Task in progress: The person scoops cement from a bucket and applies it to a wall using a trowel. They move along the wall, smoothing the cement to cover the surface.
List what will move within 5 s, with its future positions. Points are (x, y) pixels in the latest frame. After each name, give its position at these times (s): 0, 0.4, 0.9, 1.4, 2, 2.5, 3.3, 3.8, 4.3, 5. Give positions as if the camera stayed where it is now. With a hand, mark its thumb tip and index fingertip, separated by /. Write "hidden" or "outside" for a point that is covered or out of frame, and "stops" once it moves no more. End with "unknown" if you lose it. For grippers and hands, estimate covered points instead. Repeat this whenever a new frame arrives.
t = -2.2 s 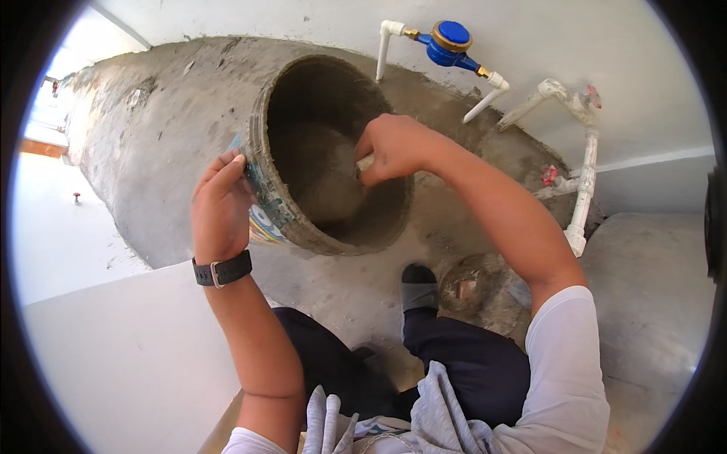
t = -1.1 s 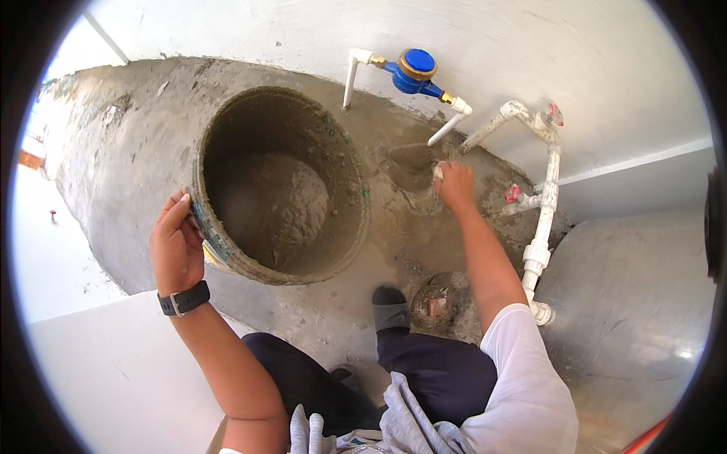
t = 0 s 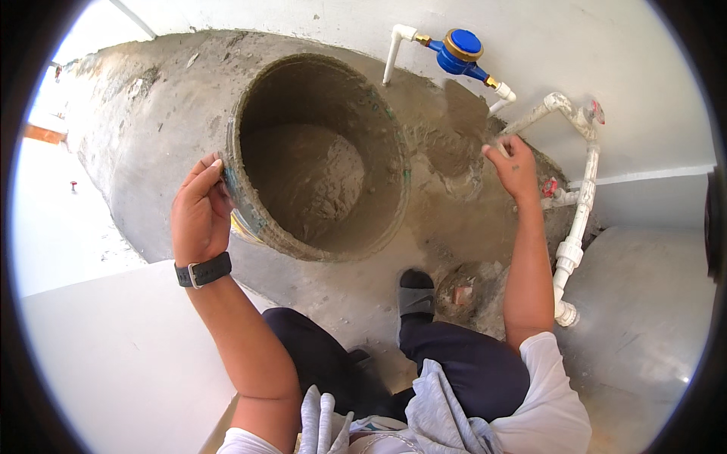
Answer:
cement-coated plastic bucket: (316, 159) (322, 161) (329, 162) (333, 160) (324, 157) (314, 157) (308, 158) (309, 160) (311, 163) (313, 156)
trowel with pale handle: (475, 119) (303, 140) (323, 196) (327, 165) (463, 134) (466, 150) (467, 153) (309, 114) (295, 180) (339, 155)
left hand: (210, 164)/(227, 151) (220, 161)/(238, 149) (224, 163)/(240, 151) (228, 156)/(246, 146) (217, 157)/(233, 145) (206, 162)/(222, 149) (207, 167)/(224, 154) (208, 166)/(226, 156) (210, 168)/(227, 158) (209, 159)/(223, 149)
right hand: (486, 150)/(494, 145) (329, 144)/(327, 139) (333, 190)/(332, 178) (356, 169)/(364, 154) (487, 134)/(493, 137) (479, 168)/(487, 158) (484, 166)/(495, 165) (331, 127)/(334, 120) (317, 168)/(315, 164) (384, 149)/(383, 129)

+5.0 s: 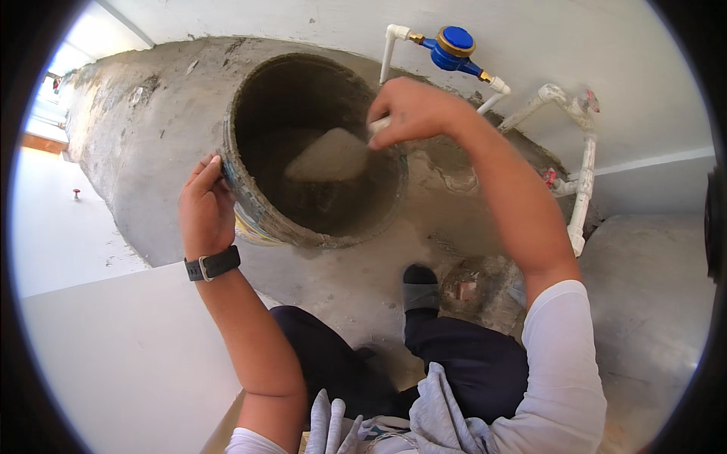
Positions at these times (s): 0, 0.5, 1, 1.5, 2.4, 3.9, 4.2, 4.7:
trowel with pale handle: (338, 152) (456, 134) (459, 137) (465, 142) (296, 159) (456, 152) (464, 141) (466, 145)
right hand: (382, 144)/(380, 126) (482, 141)/(484, 135) (471, 165)/(478, 154) (473, 171)/(481, 161) (314, 168)/(313, 164) (483, 147)/(487, 139) (479, 164)/(485, 153) (473, 171)/(484, 163)

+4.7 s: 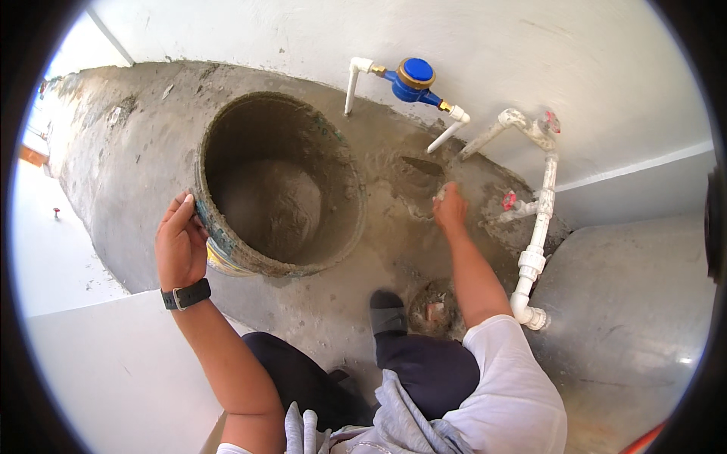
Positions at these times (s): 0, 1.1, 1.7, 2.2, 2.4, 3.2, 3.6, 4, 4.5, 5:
cement-coated plastic bucket: (279, 186) (276, 187) (275, 186) (272, 188) (270, 189) (272, 187) (272, 186) (272, 187) (252, 195) (254, 194)
trowel with pale handle: (428, 171) (427, 172) (451, 179) (444, 182) (454, 175) (444, 185) (428, 154) (382, 172) (362, 178) (368, 167)
left hand: (185, 200)/(199, 189) (178, 199)/(190, 187) (174, 204)/(189, 191) (172, 204)/(184, 191) (170, 205)/(183, 192) (173, 204)/(186, 191) (173, 203)/(186, 191) (173, 204)/(185, 190) (157, 219)/(166, 205) (159, 218)/(169, 202)
right hand: (436, 196)/(447, 187) (423, 201)/(432, 199) (449, 196)/(452, 197) (442, 204)/(448, 204) (447, 203)/(452, 202) (440, 210)/(448, 208) (427, 175)/(435, 178) (394, 180)/(401, 186) (355, 190)/(360, 206) (361, 180)/(366, 193)

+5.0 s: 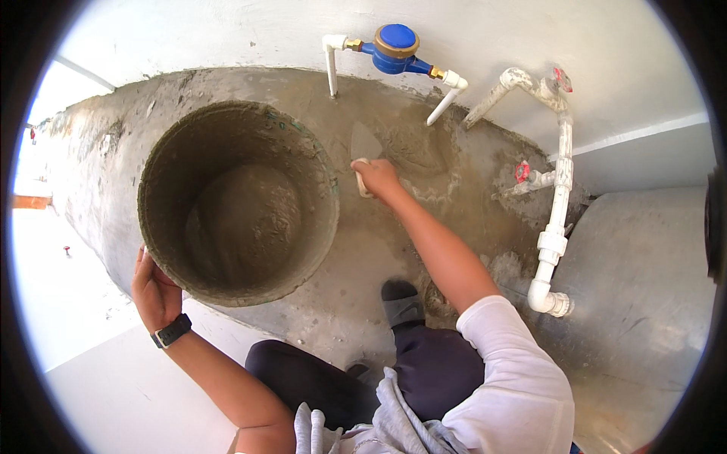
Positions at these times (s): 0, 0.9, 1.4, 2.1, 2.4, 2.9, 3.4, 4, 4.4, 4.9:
trowel with pale handle: (363, 150) (384, 126) (389, 130) (407, 139) (377, 141) (402, 159) (343, 195) (391, 182) (387, 184) (387, 189)
right hand: (357, 165)/(365, 177) (366, 124)/(362, 138) (367, 123)/(363, 137) (384, 130)/(376, 143) (353, 143)/(350, 156) (377, 170)/(380, 183) (350, 196)/(357, 207) (399, 185)/(396, 194) (400, 188)/(400, 199) (401, 197)/(398, 209)

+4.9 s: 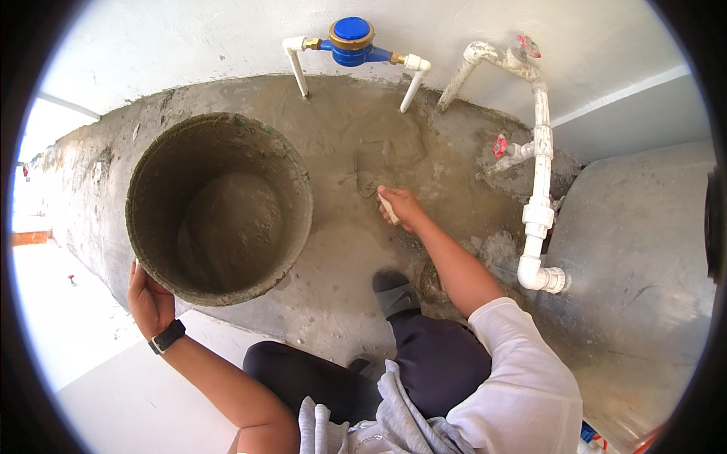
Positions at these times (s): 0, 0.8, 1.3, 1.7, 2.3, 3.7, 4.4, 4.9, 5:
trowel with pale handle: (368, 182) (354, 150) (389, 174) (396, 179) (412, 189) (375, 138) (363, 123) (351, 132) (353, 130)
right hand: (382, 188)/(381, 200) (361, 158)/(360, 171) (386, 187)/(380, 198) (403, 194)/(399, 205) (419, 203)/(418, 216) (380, 146)/(380, 155) (356, 133)/(366, 143) (342, 142)/(342, 151) (345, 141)/(346, 149)

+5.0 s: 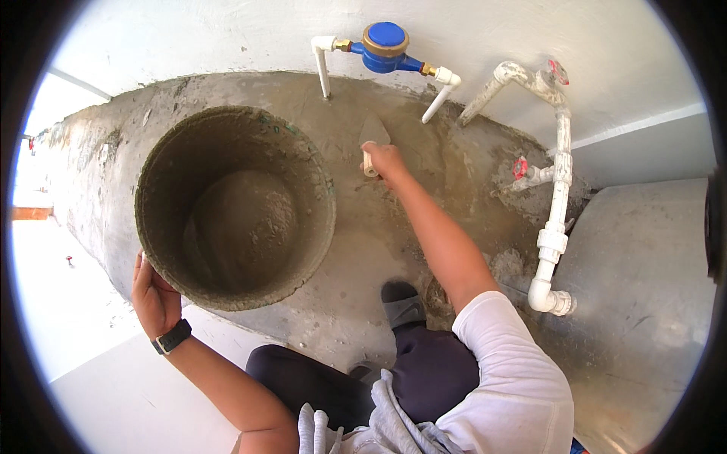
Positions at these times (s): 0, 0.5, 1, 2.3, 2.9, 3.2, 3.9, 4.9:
cement-coated plastic bucket: (235, 208) (235, 207) hidden (233, 211) (234, 208) (239, 206) (255, 205) (263, 202)
trowel with pale handle: (374, 136) (390, 127) (407, 144) (444, 131) (446, 153) (445, 165) (448, 167) (419, 174)
right hand: (364, 147)/(364, 155) (376, 130)/(375, 141) (390, 142)/(384, 154) (466, 154)/(467, 143) (464, 187)/(466, 176) (465, 197)/(473, 186) (459, 181)/(468, 185) (440, 180)/(448, 193)

